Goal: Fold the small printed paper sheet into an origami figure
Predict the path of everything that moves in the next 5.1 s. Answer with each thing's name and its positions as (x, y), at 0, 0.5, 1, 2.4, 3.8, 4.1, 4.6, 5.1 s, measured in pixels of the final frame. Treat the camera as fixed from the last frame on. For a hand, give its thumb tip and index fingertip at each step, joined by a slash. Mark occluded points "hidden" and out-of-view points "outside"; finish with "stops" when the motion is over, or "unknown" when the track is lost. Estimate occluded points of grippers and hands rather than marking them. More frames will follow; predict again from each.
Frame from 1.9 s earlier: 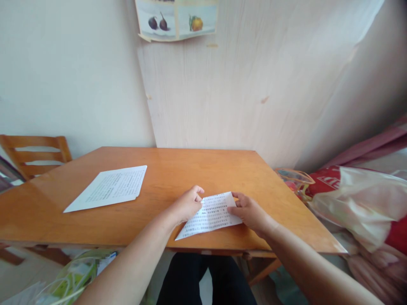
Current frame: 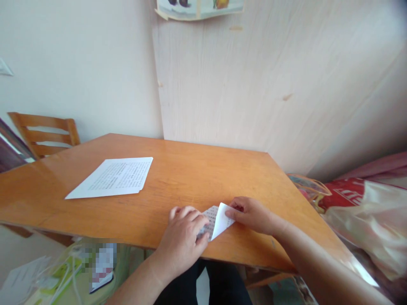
small folded printed paper sheet: (217, 220) (216, 219) (216, 220) (219, 220) (209, 223) (208, 223) (208, 223) (213, 219)
left hand: (206, 234)/(209, 230) (205, 236)/(220, 229) (205, 237)/(215, 234) (205, 236)/(218, 233) (207, 250)/(209, 231) (197, 252)/(201, 235) (190, 246)/(194, 241) (213, 250)/(217, 239)
right hand: (228, 212)/(233, 217) (229, 211)/(232, 214) (231, 210)/(234, 212) (244, 225)/(237, 216) (219, 233)/(213, 218) (219, 233)/(214, 216) (219, 233)/(213, 215) (225, 229)/(216, 214)

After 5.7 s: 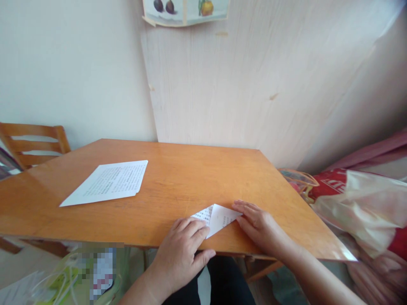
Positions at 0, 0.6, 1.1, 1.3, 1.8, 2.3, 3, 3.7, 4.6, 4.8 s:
small folded printed paper sheet: (214, 219) (214, 220) (217, 218) (209, 198) (207, 191) (211, 196) (211, 198) (210, 199) (217, 202) (220, 211)
left hand: (212, 251)/(212, 233) (211, 251)/(210, 228) (209, 230)/(215, 220) (205, 209)/(207, 216) (203, 195)/(207, 191) (204, 197)/(211, 192) (200, 193)/(209, 188) (202, 195)/(207, 195) (207, 201)/(207, 188) (205, 199)/(208, 192)
right hand: (241, 218)/(230, 207) (238, 221)/(229, 209) (239, 217)/(234, 212) (241, 204)/(243, 185) (226, 206)/(224, 192) (223, 204)/(224, 208) (222, 203)/(223, 206) (224, 200)/(221, 204) (229, 196)/(227, 202) (231, 194)/(227, 198)

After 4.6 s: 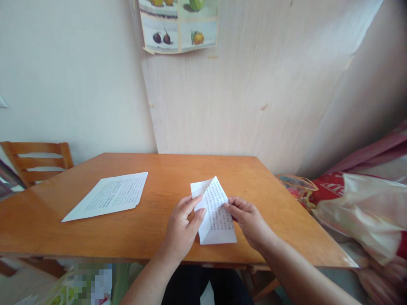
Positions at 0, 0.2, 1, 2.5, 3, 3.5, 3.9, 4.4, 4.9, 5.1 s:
small folded printed paper sheet: (214, 211) (217, 220) (209, 218) (214, 227) (216, 231) (212, 235) stops
left hand: (204, 211)/(204, 197) (202, 209)/(205, 202) (197, 203)/(198, 205) (205, 219)/(215, 217) (207, 223)/(217, 220) (204, 223)/(210, 218) (202, 223)/(208, 219) (200, 222)/(207, 218) (199, 226)/(207, 219) (200, 229)/(207, 218)
right hand: (225, 204)/(224, 210) (226, 203)/(224, 207) (224, 206)/(222, 199) (231, 213)/(223, 211) (242, 220)/(233, 219) (234, 236)/(224, 231) (234, 237)/(225, 232) (229, 247)/(219, 235) (224, 248)/(217, 243) (223, 249)/(220, 248)

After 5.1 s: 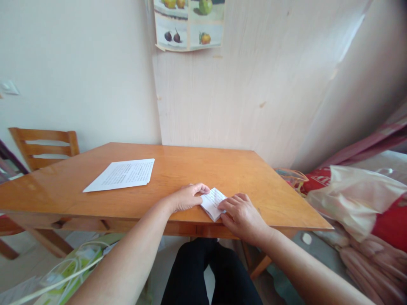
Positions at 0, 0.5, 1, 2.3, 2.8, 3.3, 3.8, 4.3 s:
left hand: (204, 201)/(210, 193) (203, 198)/(209, 194) (199, 199)/(208, 196) (205, 204)/(210, 204) (209, 210)/(208, 208) (204, 211)/(209, 209) stops
right hand: (224, 214)/(222, 214) (217, 217)/(216, 215) (224, 215)/(223, 218) (227, 210)/(226, 209) (218, 214)/(222, 214) (227, 205)/(225, 206) (230, 208)/(231, 213) (227, 204)/(227, 208)

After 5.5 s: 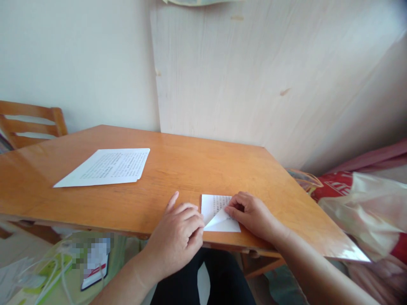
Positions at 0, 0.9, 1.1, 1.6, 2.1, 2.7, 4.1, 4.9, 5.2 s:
left hand: (199, 227)/(201, 237) (205, 238)/(214, 232) (206, 238)/(214, 229) (207, 239)/(212, 230) (198, 231)/(206, 221) (200, 230)/(209, 224) (206, 235)/(211, 228) (209, 237)/(211, 232) (212, 240)/(213, 234)
right hand: (229, 208)/(231, 212) (232, 210)/(234, 216) (233, 210)/(235, 216) (233, 209)/(235, 215) (235, 212)/(235, 215) (234, 211)/(235, 215) (238, 218)/(238, 219) (234, 231)/(227, 225) (226, 248)/(225, 221)

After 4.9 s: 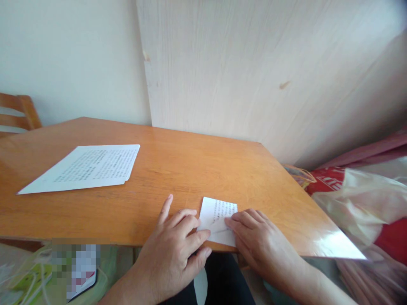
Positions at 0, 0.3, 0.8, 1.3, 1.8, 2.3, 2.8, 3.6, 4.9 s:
small folded printed paper sheet: (218, 222) (219, 222) (219, 221) (218, 222) (227, 222) (221, 226) (226, 226) stops
left hand: (208, 246)/(210, 240) (211, 250)/(212, 242) (222, 254)/(227, 235) (211, 266)/(215, 237) outside/(257, 257) (211, 217)/(218, 216) (215, 228)/(222, 231) (212, 223)/(223, 213) (209, 218)/(221, 211)
right hand: (235, 236)/(226, 229) (226, 256)/(225, 226) (226, 266)/(224, 226) (230, 253)/(224, 225) (243, 234)/(230, 218) (239, 237)/(228, 220) (240, 232)/(230, 220) (249, 234)/(238, 220) (232, 250)/(228, 242)

